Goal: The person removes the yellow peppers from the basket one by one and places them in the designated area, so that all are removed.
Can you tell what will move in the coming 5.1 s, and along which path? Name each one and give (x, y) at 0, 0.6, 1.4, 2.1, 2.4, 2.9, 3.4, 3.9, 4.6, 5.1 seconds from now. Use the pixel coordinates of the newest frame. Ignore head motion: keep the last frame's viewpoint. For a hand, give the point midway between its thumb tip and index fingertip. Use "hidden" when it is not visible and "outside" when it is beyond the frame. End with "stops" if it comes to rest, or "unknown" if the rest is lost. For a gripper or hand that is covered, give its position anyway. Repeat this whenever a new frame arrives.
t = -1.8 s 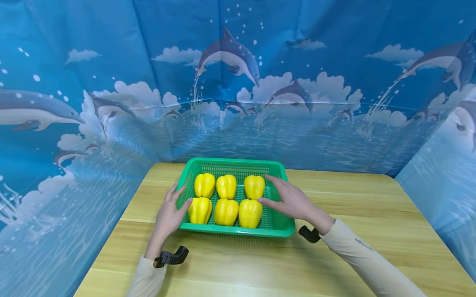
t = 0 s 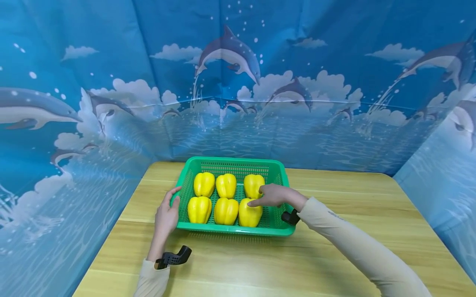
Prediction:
yellow bell pepper: (250, 213) (250, 213) (250, 213) (251, 214) (252, 214) (255, 211) (255, 202) (257, 193) (264, 184) (271, 179)
right hand: (261, 201) (260, 206) (256, 209) (256, 209) (258, 210) (261, 205) (260, 195) (261, 187) (266, 175) (278, 171)

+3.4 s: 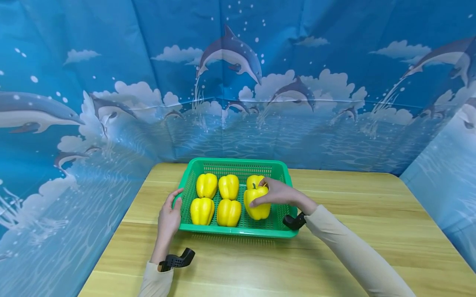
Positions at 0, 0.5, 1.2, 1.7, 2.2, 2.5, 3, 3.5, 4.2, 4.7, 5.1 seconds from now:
yellow bell pepper: (257, 203) (259, 194) (266, 185) (274, 180) (287, 179) (299, 177) (319, 175) (326, 180) (321, 188) (318, 192) (316, 192)
right hand: (263, 196) (264, 188) (269, 176) (280, 172) (295, 170) (308, 169) (328, 167) (335, 173) (332, 181) (329, 184) (327, 185)

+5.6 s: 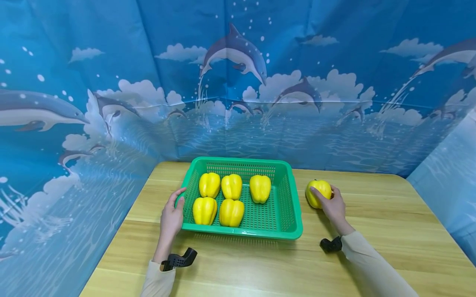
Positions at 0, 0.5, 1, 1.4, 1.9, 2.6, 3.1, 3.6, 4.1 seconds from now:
right hand: (330, 187) (329, 187) (330, 187) (331, 188) (336, 187) (331, 177) (317, 178) (296, 179) (280, 182)

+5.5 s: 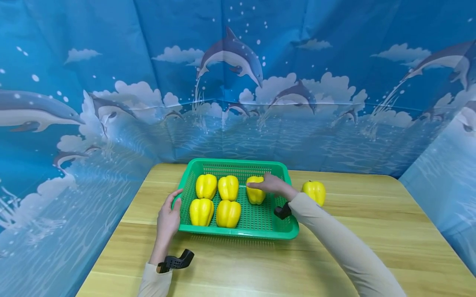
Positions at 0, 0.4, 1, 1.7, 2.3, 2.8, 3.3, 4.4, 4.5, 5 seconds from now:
yellow bell pepper: (257, 190) (256, 190) (256, 190) (256, 190) (256, 188) (254, 185) (255, 182) (259, 175) (259, 175) (262, 173)
right hand: (264, 179) (264, 180) (265, 180) (266, 180) (266, 178) (262, 177) (263, 174) (266, 167) (266, 167) (269, 165)

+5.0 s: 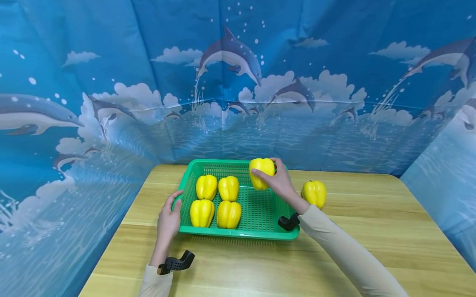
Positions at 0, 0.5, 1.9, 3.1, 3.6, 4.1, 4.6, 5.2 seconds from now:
yellow bell pepper: (262, 173) (264, 172) (312, 175) (351, 185) (349, 190) (345, 192) (343, 194) (342, 195)
right hand: (269, 164) (271, 164) (322, 167) (363, 178) (359, 185) (358, 187) stops

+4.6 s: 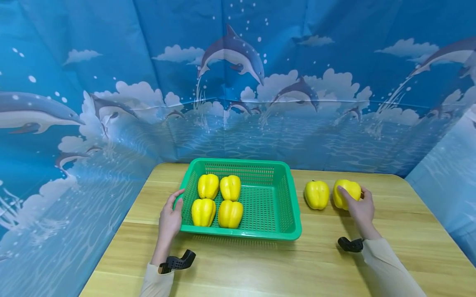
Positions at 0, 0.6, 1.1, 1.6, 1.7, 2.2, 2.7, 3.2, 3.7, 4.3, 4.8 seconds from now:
right hand: (360, 188) (359, 190) (357, 189) (355, 189) (356, 189) (356, 190) (362, 182) (310, 172) (265, 187) (241, 195) (239, 201)

